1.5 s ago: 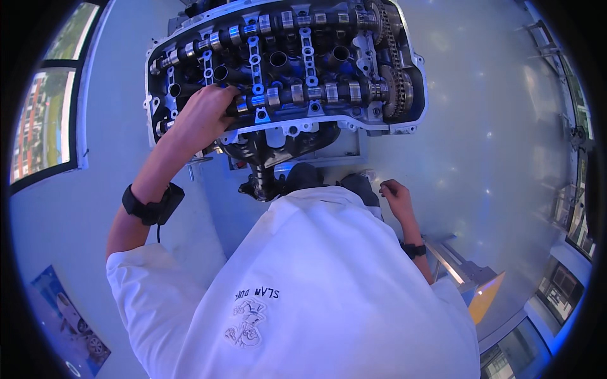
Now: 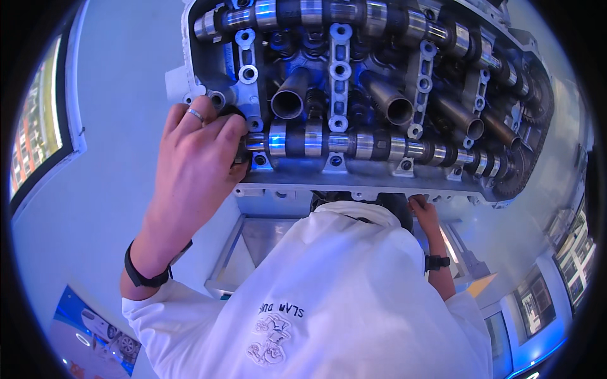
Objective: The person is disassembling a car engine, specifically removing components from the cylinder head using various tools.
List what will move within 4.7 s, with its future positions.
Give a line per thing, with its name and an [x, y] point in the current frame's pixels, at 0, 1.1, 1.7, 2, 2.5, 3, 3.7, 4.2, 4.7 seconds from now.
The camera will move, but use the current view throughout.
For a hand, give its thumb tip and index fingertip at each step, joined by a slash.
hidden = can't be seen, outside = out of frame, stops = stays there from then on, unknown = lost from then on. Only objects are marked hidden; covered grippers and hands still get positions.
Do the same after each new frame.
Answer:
small steel rocker arm: hidden hidden hidden [362, 321] [356, 312] [420, 309] [403, 269] [375, 112] [354, 106]
steel camshaft with sprocket: [372, 147] [432, 146] [432, 146] [432, 146] [432, 146] [432, 146] [432, 146] [376, 133] [376, 137]
left hand: [232, 157]/[239, 128] [300, 210]/[301, 189] [396, 289]/[400, 284] [401, 286]/[405, 279] [401, 269]/[404, 262] [414, 286]/[414, 280] [326, 223]/[329, 205] [276, 147]/[286, 116] [276, 143]/[284, 125]
right hand: [412, 202]/[410, 202] [406, 245]/[403, 242] [383, 302]/[384, 299] [356, 300]/[357, 298] [349, 305]/[350, 307] [411, 283]/[418, 281] [427, 233]/[421, 226] [397, 73]/[384, 63] [377, 78]/[363, 71]

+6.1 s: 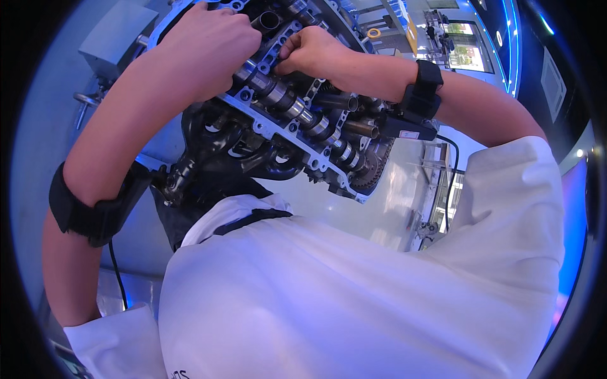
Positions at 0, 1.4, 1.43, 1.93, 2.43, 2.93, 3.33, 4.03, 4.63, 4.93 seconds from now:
small steel rocker arm: [278, 63] [263, 59] [262, 59] [288, 46] hidden hidden hidden hidden hidden hidden
steel camshaft with sprocket: [285, 99] [285, 105] [285, 105] [284, 102] [289, 109] [293, 103] [288, 96] [280, 110] stops
left hand: [205, 71]/[220, 61] [207, 77]/[216, 66] [207, 77]/[216, 66] [206, 79]/[214, 67] [213, 68]/[219, 59] [212, 72]/[221, 61] [222, 67]/[228, 60] [218, 76]/[224, 67] stops
right hand: [276, 74]/[283, 65] [272, 45]/[263, 44] [271, 46]/[262, 45] [301, 31]/[289, 28] [279, 75]/[278, 64] [284, 72]/[287, 66] [284, 70]/[283, 68] [282, 82]/[276, 80] stops

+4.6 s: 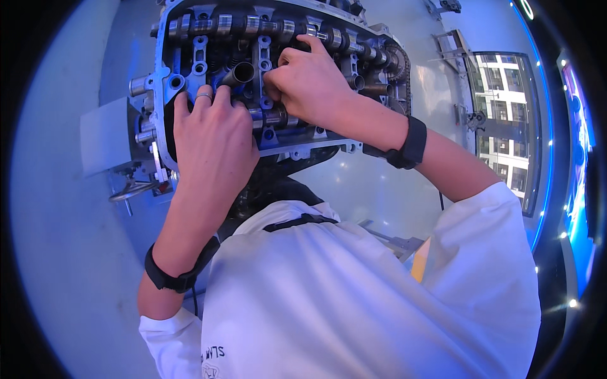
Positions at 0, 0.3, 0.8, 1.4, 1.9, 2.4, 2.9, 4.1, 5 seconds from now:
steel camshaft with sprocket: [292, 117] [293, 116] [298, 116] [296, 105] [297, 107] [297, 115] [298, 113] [295, 114] [300, 114]
left hand: [231, 131]/[230, 121] [233, 130]/[229, 117] [234, 127]/[228, 111] [232, 121]/[223, 107] [235, 119]/[226, 111] [235, 130]/[226, 114] [233, 128]/[227, 112] [229, 132]/[223, 118] [211, 153]/[221, 119]
right hand: [284, 92]/[280, 96] [287, 91]/[280, 93] [282, 84]/[281, 84] [278, 79]/[271, 78] [277, 82]/[272, 82] [281, 93]/[277, 92] [279, 84]/[276, 82] [345, 100]/[345, 93] [314, 143]/[313, 129]

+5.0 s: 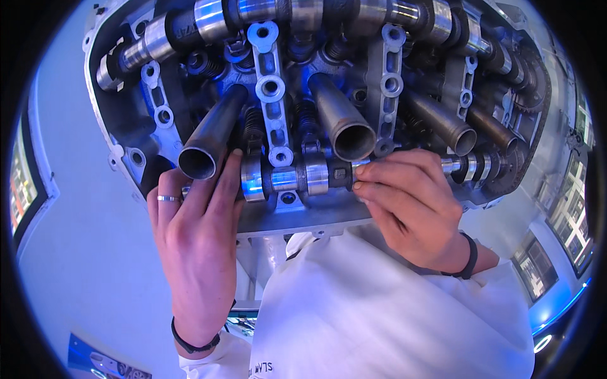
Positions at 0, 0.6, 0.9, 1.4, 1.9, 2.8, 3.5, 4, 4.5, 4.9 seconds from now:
steel camshaft with sprocket: [340, 174] [420, 177] stops
left hand: [220, 203]/[229, 158] [239, 197]/[243, 157] [295, 205]/[308, 164] [373, 289]/[385, 282] [361, 299]/[368, 290] [351, 284]/[357, 271] [345, 282]/[344, 268] [340, 256]/[335, 243] [369, 264]/[372, 253] [377, 268]/[380, 258]
right hand: [365, 198]/[364, 188] [377, 247]/[380, 241] [348, 257]/[350, 252] [337, 300]/[337, 297] [351, 300]/[356, 302] [357, 298]/[359, 302] [367, 290]/[368, 293] [363, 289]/[365, 293] [352, 298]/[348, 299] [354, 300]/[355, 303]

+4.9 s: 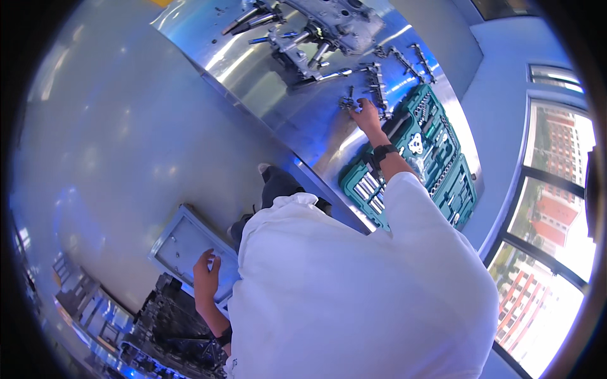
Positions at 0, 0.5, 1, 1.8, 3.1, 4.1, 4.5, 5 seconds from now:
small steel rocker arm: [357, 106] [265, 211] [172, 332] outside outside hidden hidden hidden
left hand: [217, 259]/[212, 250] [235, 281]/[228, 277] [193, 350]/[188, 347] outside outside [197, 375]/[196, 376] outside outside
right hand: [351, 110]/[357, 99] [344, 90]/[346, 84] [174, 333]/[168, 331] outside outside [166, 372]/[178, 371] stops

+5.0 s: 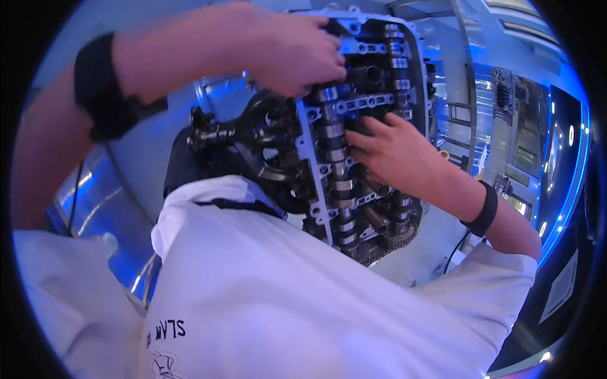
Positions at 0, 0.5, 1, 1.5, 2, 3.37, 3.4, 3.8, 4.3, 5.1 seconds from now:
left hand: [292, 79]/[329, 75] [313, 79]/[339, 73] [328, 70]/[348, 64] [333, 74]/[349, 68] [333, 77]/[346, 71] [322, 77]/[326, 69] [321, 77]/[325, 68] [301, 87]/[312, 82] [298, 82]/[308, 77] unknown
right hand: [374, 175]/[361, 155] [382, 173]/[366, 152] [385, 161]/[368, 152] [386, 160]/[365, 152] [384, 160]/[365, 154] [378, 158]/[369, 153] [377, 157]/[371, 153] [380, 153]/[372, 151] [381, 159]/[383, 160] [381, 152]/[377, 152]

